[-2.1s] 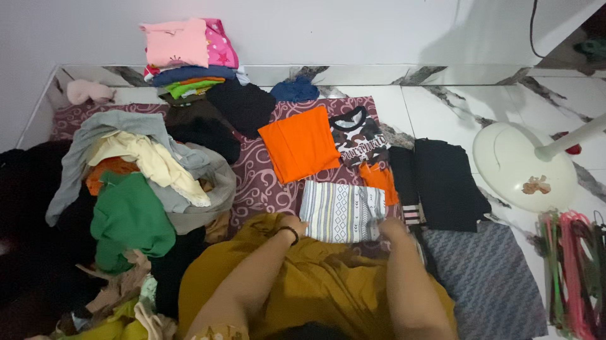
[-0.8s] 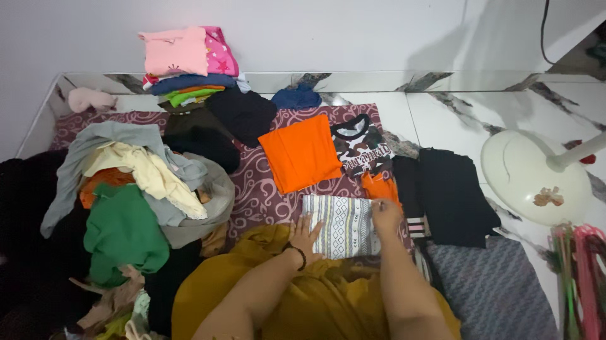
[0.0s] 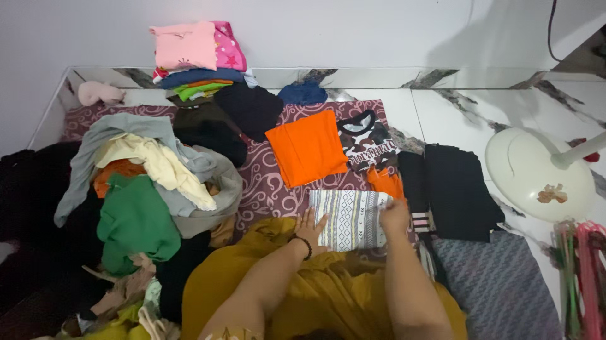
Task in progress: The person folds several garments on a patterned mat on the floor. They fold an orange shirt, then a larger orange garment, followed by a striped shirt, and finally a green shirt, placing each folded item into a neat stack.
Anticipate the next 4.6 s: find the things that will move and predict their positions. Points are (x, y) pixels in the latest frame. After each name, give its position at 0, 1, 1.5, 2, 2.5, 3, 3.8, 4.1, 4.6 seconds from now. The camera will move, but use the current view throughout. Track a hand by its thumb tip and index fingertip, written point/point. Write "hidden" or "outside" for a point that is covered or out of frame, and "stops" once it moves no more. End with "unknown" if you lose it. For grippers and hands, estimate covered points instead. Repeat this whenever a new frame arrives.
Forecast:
white and grey striped patterned shirt: (349, 219) (344, 225) (347, 226) (347, 211) (314, 118) (291, 141) (292, 151) stops
left hand: (329, 250)/(326, 213) (332, 247)/(332, 216) (329, 241)/(321, 206) (301, 220)/(298, 203) (306, 223)/(296, 204) (309, 207)/(306, 200) outside outside outside
right hand: (382, 209)/(387, 208) (352, 224)/(356, 203) (370, 219)/(393, 215) (367, 205)/(363, 201) (327, 144)/(329, 134) (306, 165)/(305, 163) (330, 200)/(330, 193) (334, 204)/(334, 196) (334, 210)/(332, 201)

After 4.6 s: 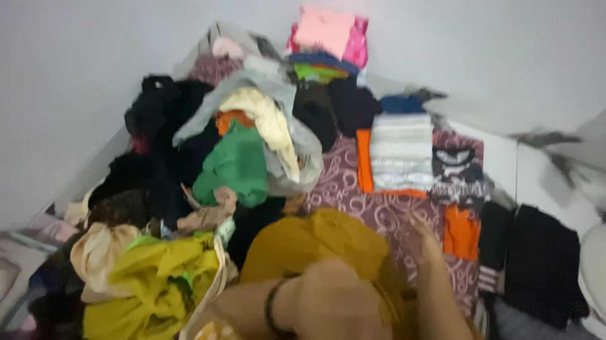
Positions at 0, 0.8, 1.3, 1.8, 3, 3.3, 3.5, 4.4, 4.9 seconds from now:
green shirt: (234, 166) (234, 166) (232, 164) (183, 144) (493, 243) (413, 229) (386, 234) (380, 227) (382, 228)
left hand: (363, 297)/(371, 294) (296, 217)/(289, 218) (240, 161)/(226, 163) (147, 142)/(165, 133) (389, 174)/(408, 163) (376, 157)/(383, 132) (393, 223)/(399, 205) (382, 245)/(375, 238) (387, 253)/(380, 248)
right hand: (414, 217)/(412, 209) (422, 273)/(417, 264) (427, 275)/(423, 267) (433, 275)/(430, 267) outside (497, 236)/(527, 223) (407, 257)/(407, 251) (392, 235)/(391, 232) (402, 236)/(400, 233)

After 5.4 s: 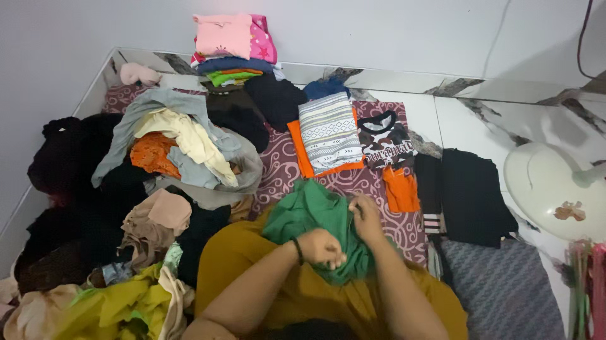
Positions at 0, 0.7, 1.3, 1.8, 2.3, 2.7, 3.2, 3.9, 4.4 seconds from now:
left hand: (343, 258)/(338, 263) (333, 211)/(334, 211) (330, 209)/(325, 213) (337, 220)/(332, 218) (328, 214)/(325, 210) (333, 215)/(331, 212) (331, 211)/(328, 207) stops
right hand: (354, 208)/(354, 203) (335, 221)/(338, 216) (331, 224)/(332, 215) (341, 218)/(337, 201) (346, 222)/(341, 217) (342, 220)/(344, 218) (348, 216)/(360, 211) (353, 224)/(351, 219) (344, 222)/(350, 213)

